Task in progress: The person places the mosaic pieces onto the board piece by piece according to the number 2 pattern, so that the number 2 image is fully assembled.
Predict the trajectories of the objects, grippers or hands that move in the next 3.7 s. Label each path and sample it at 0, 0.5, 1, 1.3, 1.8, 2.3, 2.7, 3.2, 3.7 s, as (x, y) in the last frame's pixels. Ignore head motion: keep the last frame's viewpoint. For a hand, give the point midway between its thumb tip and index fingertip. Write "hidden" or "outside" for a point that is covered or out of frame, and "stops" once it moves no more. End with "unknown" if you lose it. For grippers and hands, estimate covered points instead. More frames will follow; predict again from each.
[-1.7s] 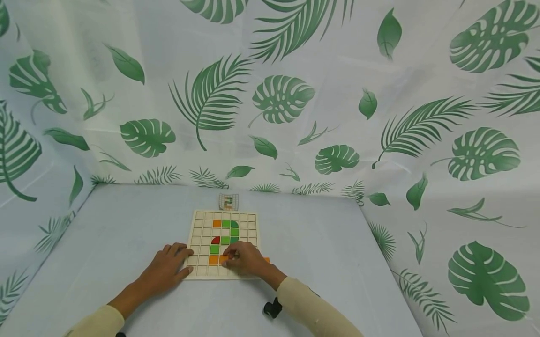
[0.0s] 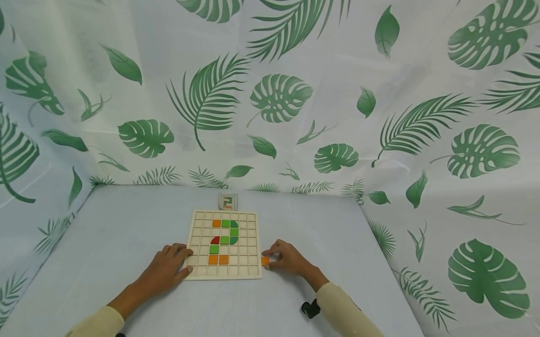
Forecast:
orange square mosaic tile: (265, 261) (265, 262) (266, 261) (266, 260) (265, 257) (255, 257) (246, 255) (239, 257) hidden
right hand: (272, 260) (273, 261) (273, 260) (272, 260) (269, 258) (262, 257) (255, 254) (245, 258) unknown

